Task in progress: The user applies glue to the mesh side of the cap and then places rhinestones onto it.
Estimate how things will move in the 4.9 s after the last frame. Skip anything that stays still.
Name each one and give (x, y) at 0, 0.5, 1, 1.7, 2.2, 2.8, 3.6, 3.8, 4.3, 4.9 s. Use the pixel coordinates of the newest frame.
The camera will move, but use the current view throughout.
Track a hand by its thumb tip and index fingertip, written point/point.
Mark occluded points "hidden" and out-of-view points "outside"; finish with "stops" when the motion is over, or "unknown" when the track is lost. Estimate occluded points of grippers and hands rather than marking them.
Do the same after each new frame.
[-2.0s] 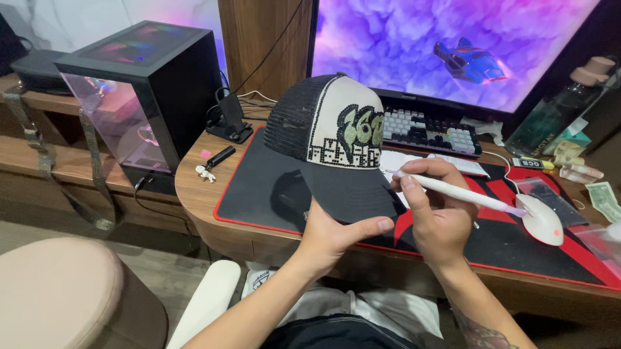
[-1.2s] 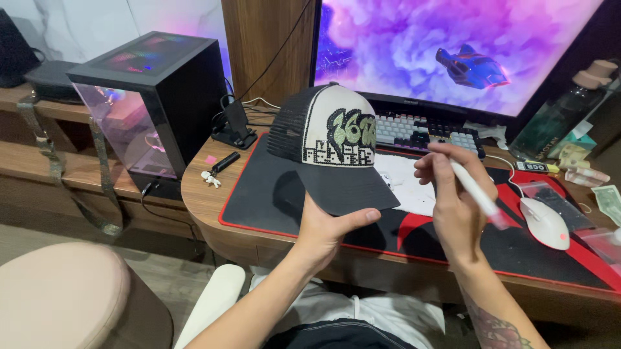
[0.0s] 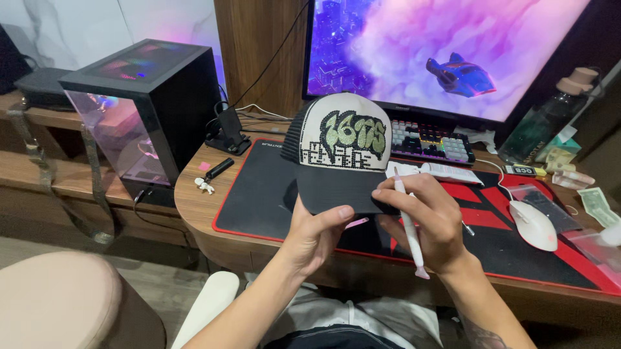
black and white mesh trucker cap: (340, 151) (335, 148) (332, 150) (322, 146) (326, 148) (331, 152) (333, 155) (332, 154) (332, 149) (327, 138)
white rhinestone picker pen: (408, 225) (407, 226) (408, 227) (415, 237) (451, 224) (447, 222) (442, 224) (445, 224) (444, 220) (427, 216)
left hand: (356, 211)/(332, 171) (363, 217)/(340, 175) (377, 229)/(345, 173) (381, 232)/(339, 173) (388, 233)/(343, 172) (389, 239)/(345, 176) (391, 238)/(347, 178) (390, 234)/(345, 177) (387, 237)/(346, 177) (372, 217)/(338, 165)
right hand: (379, 208)/(375, 196) (379, 203)/(375, 199) (385, 206)/(378, 200) (381, 226)/(372, 209) (420, 186)/(408, 190) (417, 182)/(398, 184) (417, 183)/(396, 199) (419, 186)/(400, 204) (409, 185)/(409, 185) (401, 188)/(392, 185)

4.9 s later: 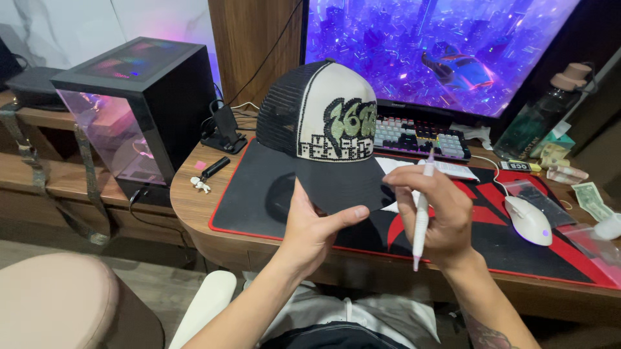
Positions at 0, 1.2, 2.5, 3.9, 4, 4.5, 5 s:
black and white mesh trucker cap: (322, 135) (325, 142) (317, 140) (312, 154) (312, 153) (311, 149) (304, 142)
white rhinestone picker pen: (422, 211) (400, 215) (400, 213) (392, 225) (405, 221) (426, 208) (441, 199)
left hand: (368, 214)/(333, 162) (363, 214)/(334, 167) (368, 218)/(333, 164) (272, 165)/(309, 156) (271, 166)/(307, 156) (277, 170)/(309, 164) (263, 156)/(300, 153)
right hand: (396, 184)/(387, 181) (380, 197)/(368, 192) (378, 197)/(369, 196) (361, 220)/(356, 204) (362, 229)/(368, 194) (389, 194)/(386, 176) (438, 200)/(427, 180)

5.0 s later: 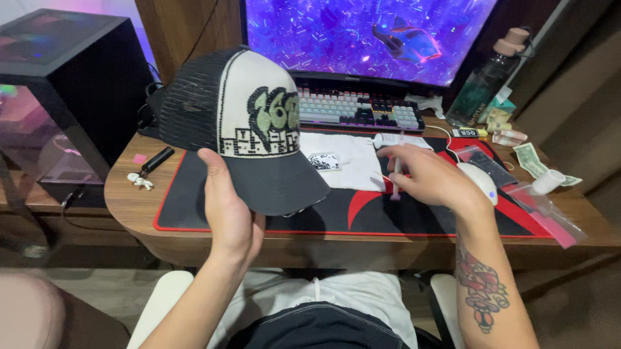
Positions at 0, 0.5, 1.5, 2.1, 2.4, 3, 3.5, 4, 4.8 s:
black and white mesh trucker cap: (244, 126) (234, 121) (243, 138) (239, 134) (235, 133) (239, 134) (241, 140) (281, 160) (313, 180)
white rhinestone picker pen: (397, 173) (377, 179) (355, 211) (371, 120) (352, 125) (339, 128) (356, 122) (375, 145) (370, 276)
left hand: (197, 146)/(241, 139) (186, 143)/(227, 127) (203, 144)/(239, 141) (206, 148)/(242, 149) (208, 148)/(243, 152) (217, 151)/(252, 157) (224, 147)/(259, 157) (245, 165)/(281, 175) (285, 221)/(328, 196)
right hand: (394, 174)/(383, 155) (375, 212)/(374, 185) (362, 221)/(364, 212) (358, 129)/(357, 117) (339, 130)/(338, 134) (329, 137)/(330, 144) (347, 128)/(341, 133) (387, 151)/(388, 147) (367, 265)/(374, 244)

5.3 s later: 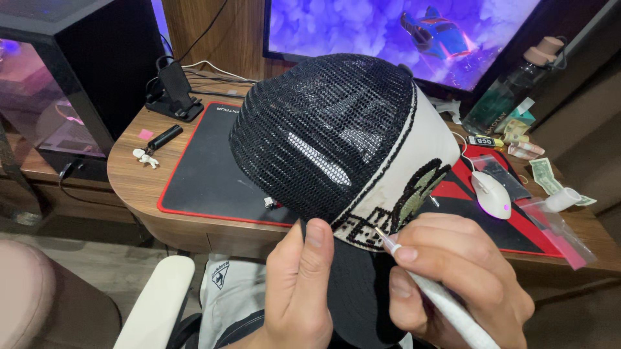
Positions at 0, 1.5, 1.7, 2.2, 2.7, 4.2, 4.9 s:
black and white mesh trucker cap: (347, 174) (201, 96) (215, 98) (251, 113) (299, 140) (342, 164) (355, 172)
white rhinestone picker pen: (446, 302) (392, 136) (386, 181) (373, 188) (373, 188) hidden hidden
white glue tube: (422, 144) (422, 144) (422, 144) (405, 140) (435, 121) (578, 165) (619, 195)
left hand: (320, 226)/(353, 201) (148, 119)/(199, 90) (164, 120)/(209, 91) (201, 130)/(237, 115) (248, 141)/(288, 127) (302, 174)/(339, 151) (297, 169)/(346, 156)
right hand: (398, 268)/(409, 250) (371, 139)/(369, 138) (384, 164)/(372, 155) (415, 149)/(401, 127) (429, 122)/(436, 100) (544, 165)/(505, 135) (524, 203)/(499, 160)

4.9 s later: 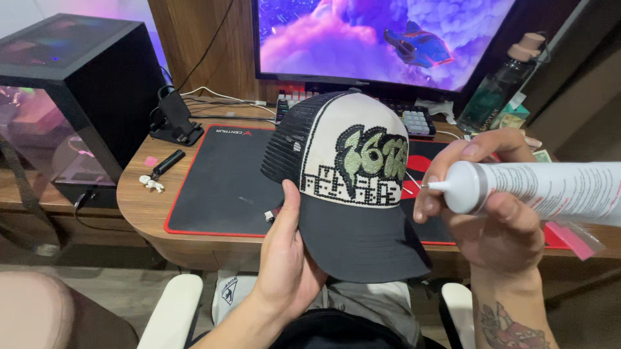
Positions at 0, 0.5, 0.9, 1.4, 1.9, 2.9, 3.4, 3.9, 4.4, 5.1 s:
black and white mesh trucker cap: (345, 182) (335, 178) (336, 180) (355, 182) (356, 184) (338, 174) (331, 171) stops
white glue tube: (539, 191) (532, 192) (529, 193) (568, 178) (560, 173) (485, 257) (435, 285) (430, 287) (427, 285) (425, 286)
left hand: (289, 185)/(336, 168) (295, 188)/(340, 166) (300, 192)/(338, 173) (288, 182)/(339, 170) (291, 182)/(344, 171) (328, 204)/(329, 240) (330, 208)/(317, 249) (328, 207)/(322, 249) stops
right hand: (491, 201)/(469, 163) (478, 201)/(456, 168) (494, 195)/(458, 161) (569, 164)/(502, 151) (540, 166)/(502, 140) (387, 239)/(400, 201) (372, 249)/(404, 217) (366, 251)/(397, 216) (363, 249)/(396, 214) (361, 247)/(393, 212)

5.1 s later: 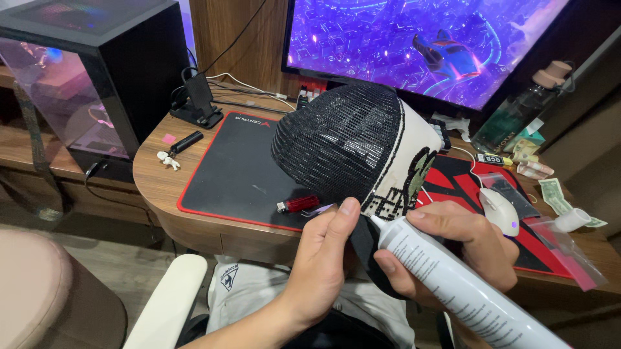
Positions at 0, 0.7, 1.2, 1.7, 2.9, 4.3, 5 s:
white glue tube: (458, 287) (456, 287) (458, 287) (460, 287) (460, 286) (457, 287) (477, 287)

